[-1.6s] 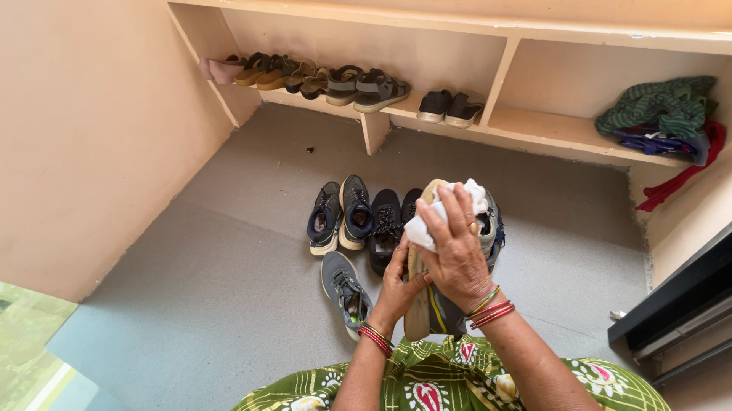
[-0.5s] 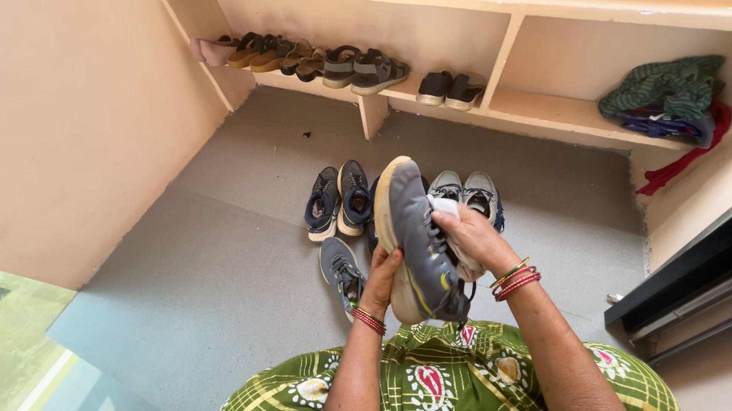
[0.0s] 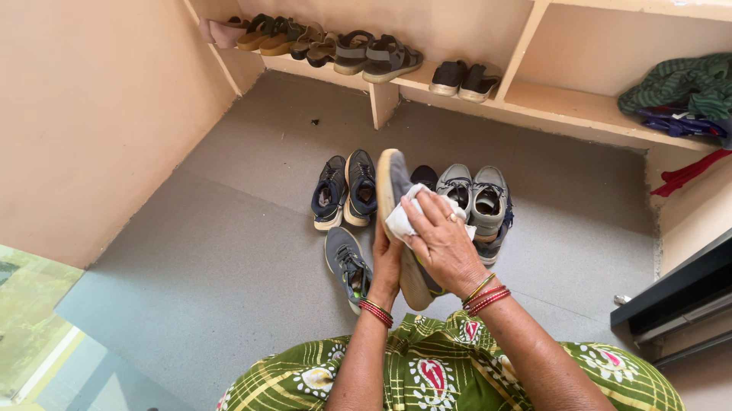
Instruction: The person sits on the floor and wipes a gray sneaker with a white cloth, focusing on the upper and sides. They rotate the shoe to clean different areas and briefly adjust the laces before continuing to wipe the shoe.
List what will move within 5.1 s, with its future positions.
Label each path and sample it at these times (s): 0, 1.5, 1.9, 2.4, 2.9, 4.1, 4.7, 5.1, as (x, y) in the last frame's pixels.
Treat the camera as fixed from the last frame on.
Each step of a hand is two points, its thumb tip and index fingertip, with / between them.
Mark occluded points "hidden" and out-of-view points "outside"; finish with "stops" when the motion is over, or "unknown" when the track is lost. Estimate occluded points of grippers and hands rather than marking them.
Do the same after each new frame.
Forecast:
gray sneaker with yellow stripe: (405, 234) (367, 226) (371, 229) (380, 232) (388, 231) (379, 224) (380, 220) (395, 219)
white cloth: (419, 212) (425, 228) (426, 229) (429, 246) (428, 223) (453, 241) (466, 222) (477, 207)
left hand: (402, 230)/(389, 204) (334, 233)/(359, 217) (340, 234)/(365, 214) (361, 228)/(387, 216) (363, 230)/(387, 221) (352, 225)/(378, 212) (362, 226)/(385, 213) (379, 226)/(384, 206)
right hand: (409, 237)/(406, 198) (428, 246)/(422, 231) (430, 239)/(428, 229) (427, 238)/(424, 230) (430, 231)/(428, 222) (435, 230)/(438, 216) (445, 238)/(432, 225) (476, 198)/(481, 177)

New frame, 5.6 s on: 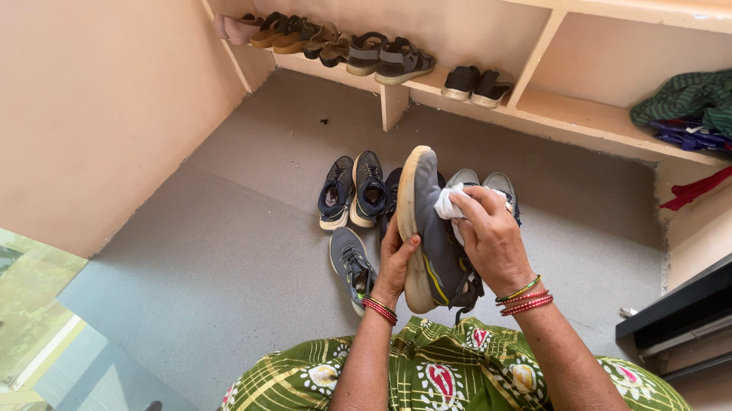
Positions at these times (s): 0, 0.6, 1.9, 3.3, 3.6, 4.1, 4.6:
gray sneaker with yellow stripe: (432, 234) (439, 230) (423, 241) (524, 214) (535, 199) (555, 197) (506, 205)
white cloth: (453, 205) (458, 199) (464, 219) (546, 285) (552, 267) (569, 265) (537, 255)
left hand: (419, 235)/(410, 205) (440, 248)/(413, 198) (395, 231)/(413, 221) (405, 252)/(416, 235) (373, 208)/(390, 220) (344, 193)/(361, 199) (410, 188)/(407, 194)
right hand: (464, 221)/(455, 195) (442, 232)/(428, 213) (463, 224)/(450, 218) (557, 222)/(532, 186) (563, 207)/(544, 173) (578, 207)/(570, 176) (514, 219)/(528, 191)

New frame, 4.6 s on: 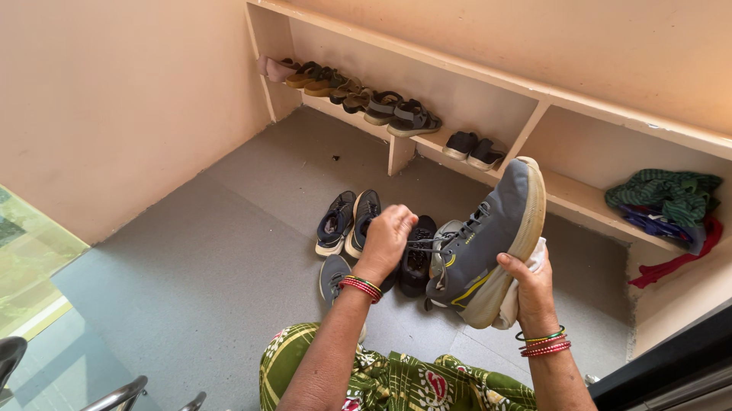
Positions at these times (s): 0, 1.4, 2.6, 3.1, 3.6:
gray sneaker with yellow stripe: (494, 244) (481, 258) (493, 250) (494, 246) (489, 245)
white cloth: (516, 291) (504, 307) (505, 305) (498, 304) (503, 299)
left hand: (414, 215)/(411, 220) (431, 238)/(430, 228) (442, 255)/(443, 248) (435, 229)/(444, 235) (441, 244)/(440, 246)
right hand: (500, 256)/(514, 235) (510, 250)/(484, 241) (507, 262)/(503, 237) (498, 263)/(502, 238) (494, 267)/(513, 238)

